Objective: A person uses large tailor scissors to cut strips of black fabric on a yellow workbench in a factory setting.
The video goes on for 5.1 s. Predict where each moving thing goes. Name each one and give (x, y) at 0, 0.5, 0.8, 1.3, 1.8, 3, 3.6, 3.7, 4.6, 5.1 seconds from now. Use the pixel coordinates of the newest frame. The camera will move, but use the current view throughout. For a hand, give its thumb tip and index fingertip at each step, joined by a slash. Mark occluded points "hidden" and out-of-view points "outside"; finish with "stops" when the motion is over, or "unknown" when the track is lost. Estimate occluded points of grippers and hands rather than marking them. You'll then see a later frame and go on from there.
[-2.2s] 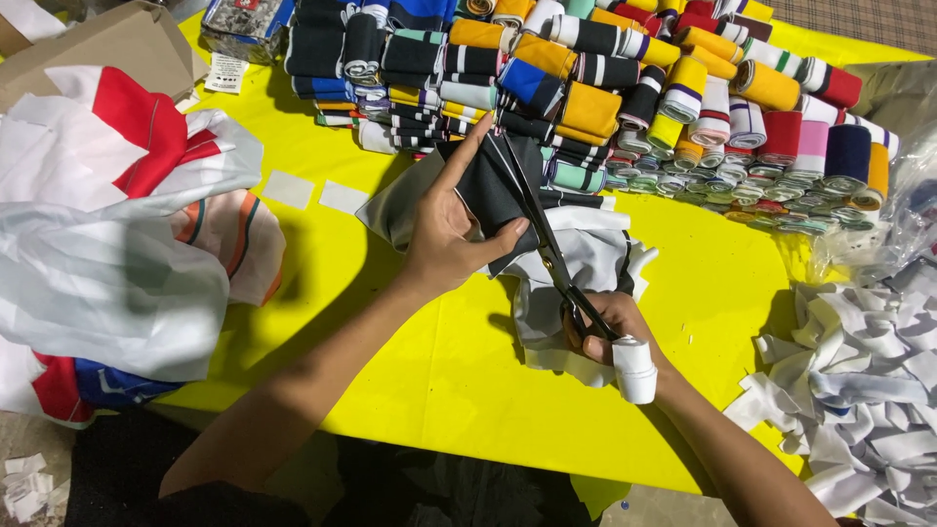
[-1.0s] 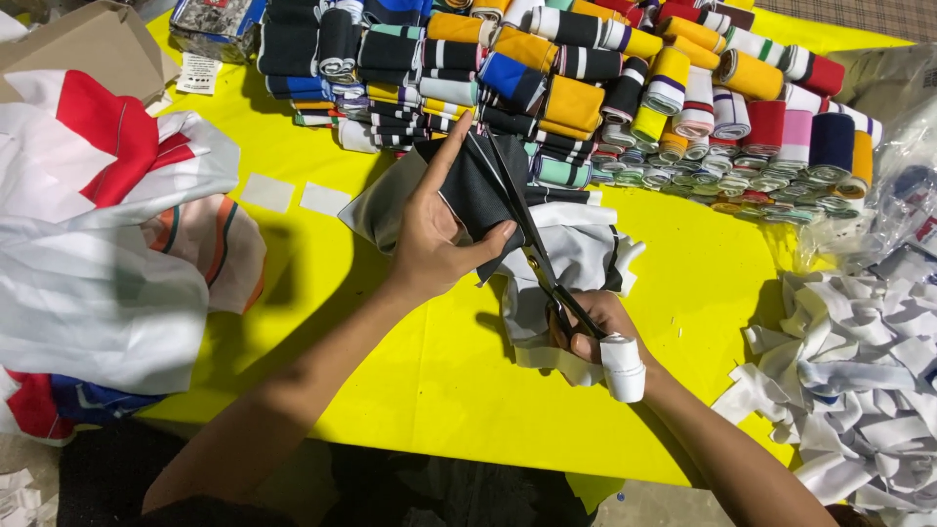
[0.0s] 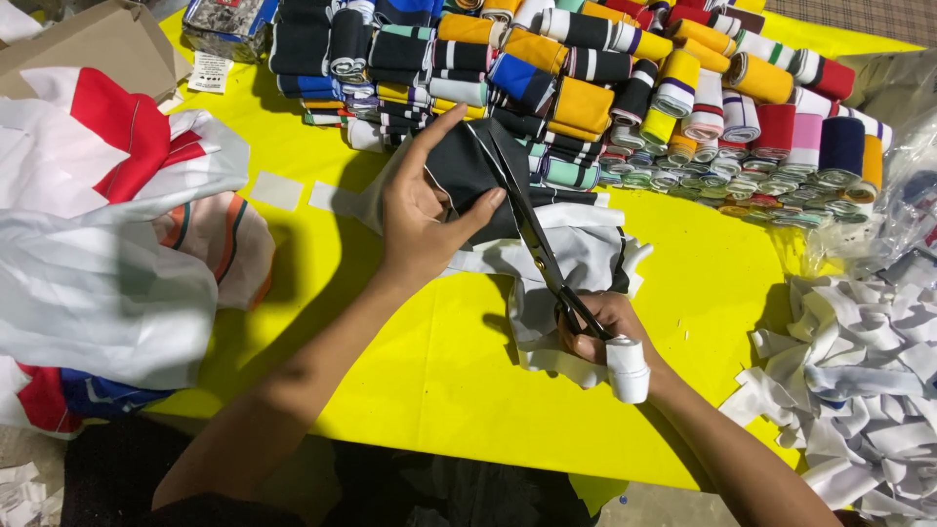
black fabric piece with white edging: (476, 179) (483, 188) (484, 189) (485, 188) (481, 184) (486, 191) stops
left hand: (504, 193)/(455, 102) (517, 222)/(478, 110) (520, 227)/(479, 111) (519, 225)/(475, 109) (497, 195)/(464, 108) (515, 224)/(475, 106) (500, 192)/(463, 113) (492, 182)/(460, 118) (512, 211)/(474, 108) (515, 216)/(478, 108)
right hand: (563, 335)/(570, 344) (581, 350)/(572, 347) (576, 347)/(571, 347) (564, 342)/(577, 349) (564, 326)/(572, 345) (568, 349)/(575, 351) (561, 335)/(572, 346) (562, 336)/(572, 347) (571, 346)/(573, 347) (563, 343)/(574, 348)

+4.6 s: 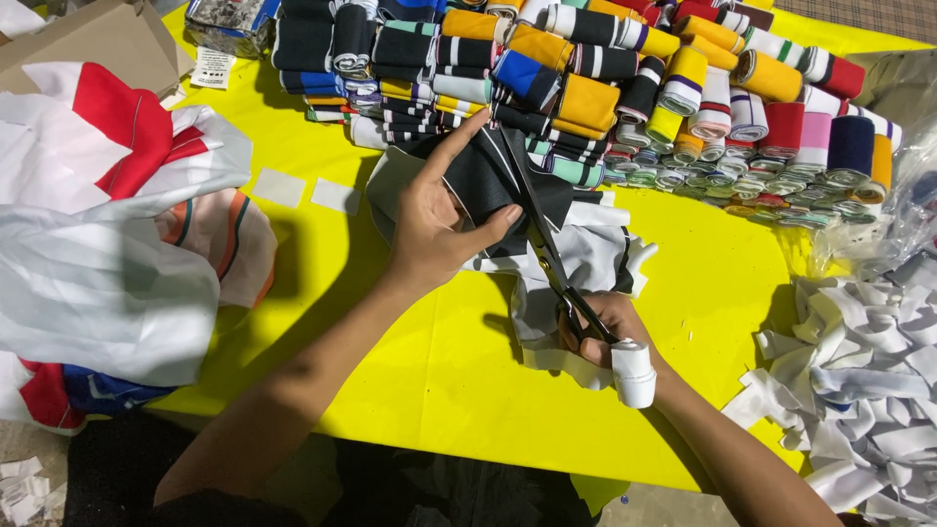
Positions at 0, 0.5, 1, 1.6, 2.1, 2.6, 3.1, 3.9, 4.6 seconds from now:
left hand: (517, 210)/(479, 105) (519, 214)/(483, 105) (511, 202)/(467, 98) (499, 185)/(446, 101) (512, 212)/(467, 109) (521, 220)/(476, 116) (523, 223)/(478, 116) (494, 194)/(442, 97) (516, 215)/(476, 107)

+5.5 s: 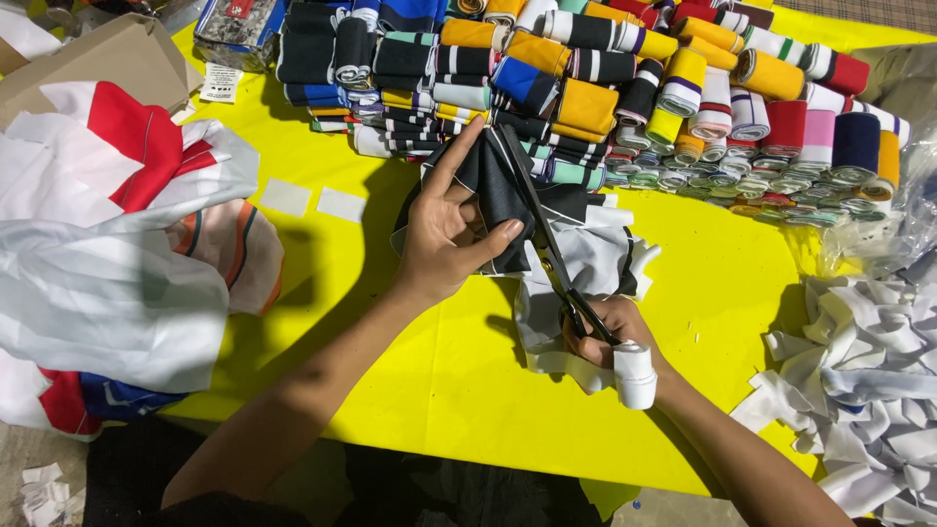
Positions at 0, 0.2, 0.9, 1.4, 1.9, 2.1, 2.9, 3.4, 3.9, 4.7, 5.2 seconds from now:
left hand: (519, 226)/(473, 116) (520, 230)/(474, 115) (513, 212)/(466, 118) (519, 225)/(473, 121) (522, 228)/(473, 118) (523, 230)/(474, 115) (484, 186)/(446, 113) (506, 213)/(460, 108) (513, 216)/(469, 106) (523, 230)/(479, 108) (524, 234)/(482, 109)
right hand: (577, 339)/(581, 348) (574, 331)/(577, 347) (576, 358)/(576, 357) (581, 355)/(580, 354) (567, 351)/(575, 354) (568, 351)/(578, 355) (563, 343)/(577, 356) (581, 359)/(583, 357) (570, 354)/(578, 354) (576, 352)/(581, 353) (577, 355)/(585, 352)

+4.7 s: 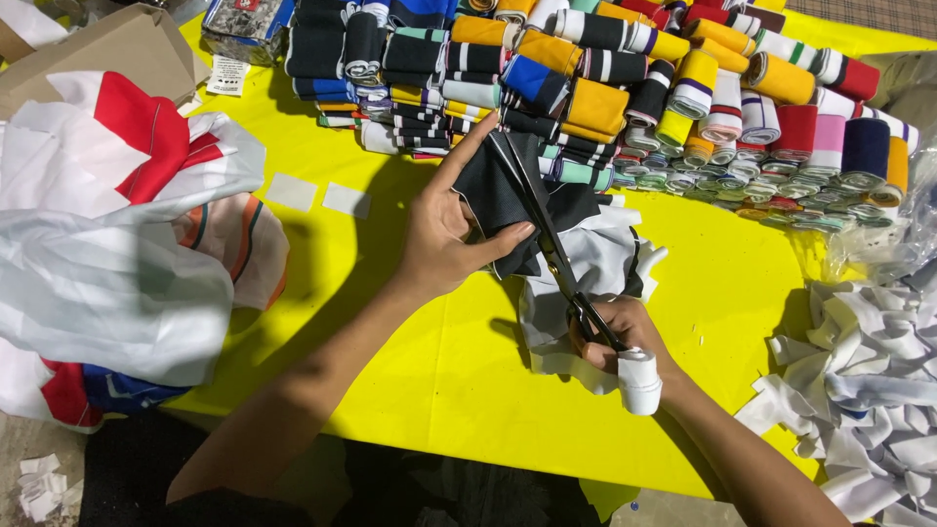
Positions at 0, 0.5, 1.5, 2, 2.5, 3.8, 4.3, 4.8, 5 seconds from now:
left hand: (531, 227)/(490, 103) (532, 231)/(493, 105) (519, 204)/(469, 102) (524, 220)/(482, 113) (523, 221)/(486, 113) (510, 202)/(441, 97) (523, 221)/(463, 104) (534, 233)/(481, 112) (532, 233)/(482, 113)

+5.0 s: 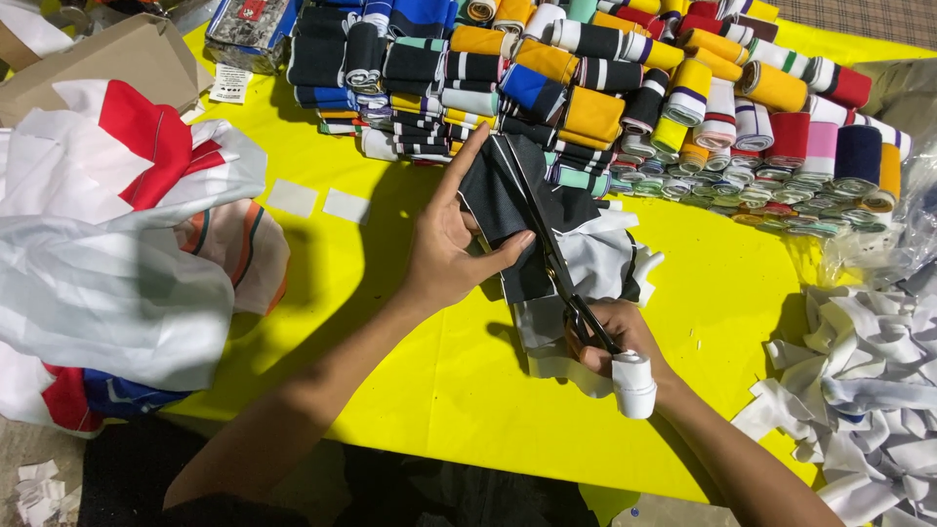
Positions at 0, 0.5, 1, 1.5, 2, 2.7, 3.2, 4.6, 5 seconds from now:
left hand: (530, 238)/(480, 121) (535, 239)/(482, 118) (492, 190)/(445, 107) (530, 225)/(461, 110) (530, 234)/(478, 126) (528, 232)/(473, 124) (500, 198)/(447, 109) (485, 184)/(431, 110) (509, 207)/(411, 102)

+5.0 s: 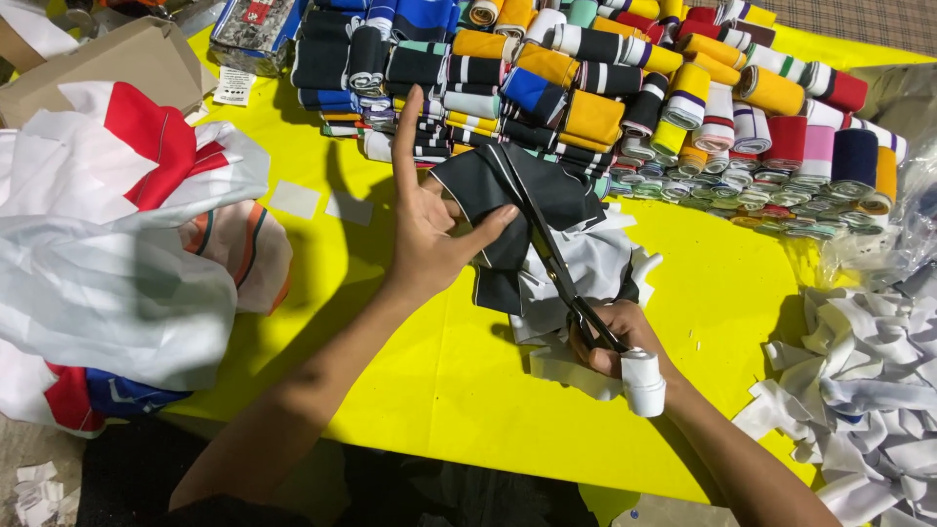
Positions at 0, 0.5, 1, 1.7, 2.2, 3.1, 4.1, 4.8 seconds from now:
left hand: (511, 206)/(416, 102) (516, 215)/(468, 120) (515, 218)/(459, 118) (514, 216)/(404, 105) (527, 232)/(435, 122) (494, 194)/(443, 117) (533, 243)/(475, 133) (533, 243)/(475, 133)
right hand: (588, 354)/(582, 360) (582, 354)/(583, 358) (569, 349)/(573, 359) (584, 352)/(584, 364) (590, 354)/(584, 362) (566, 355)/(575, 360) (588, 354)/(579, 362) (583, 353)/(579, 360)

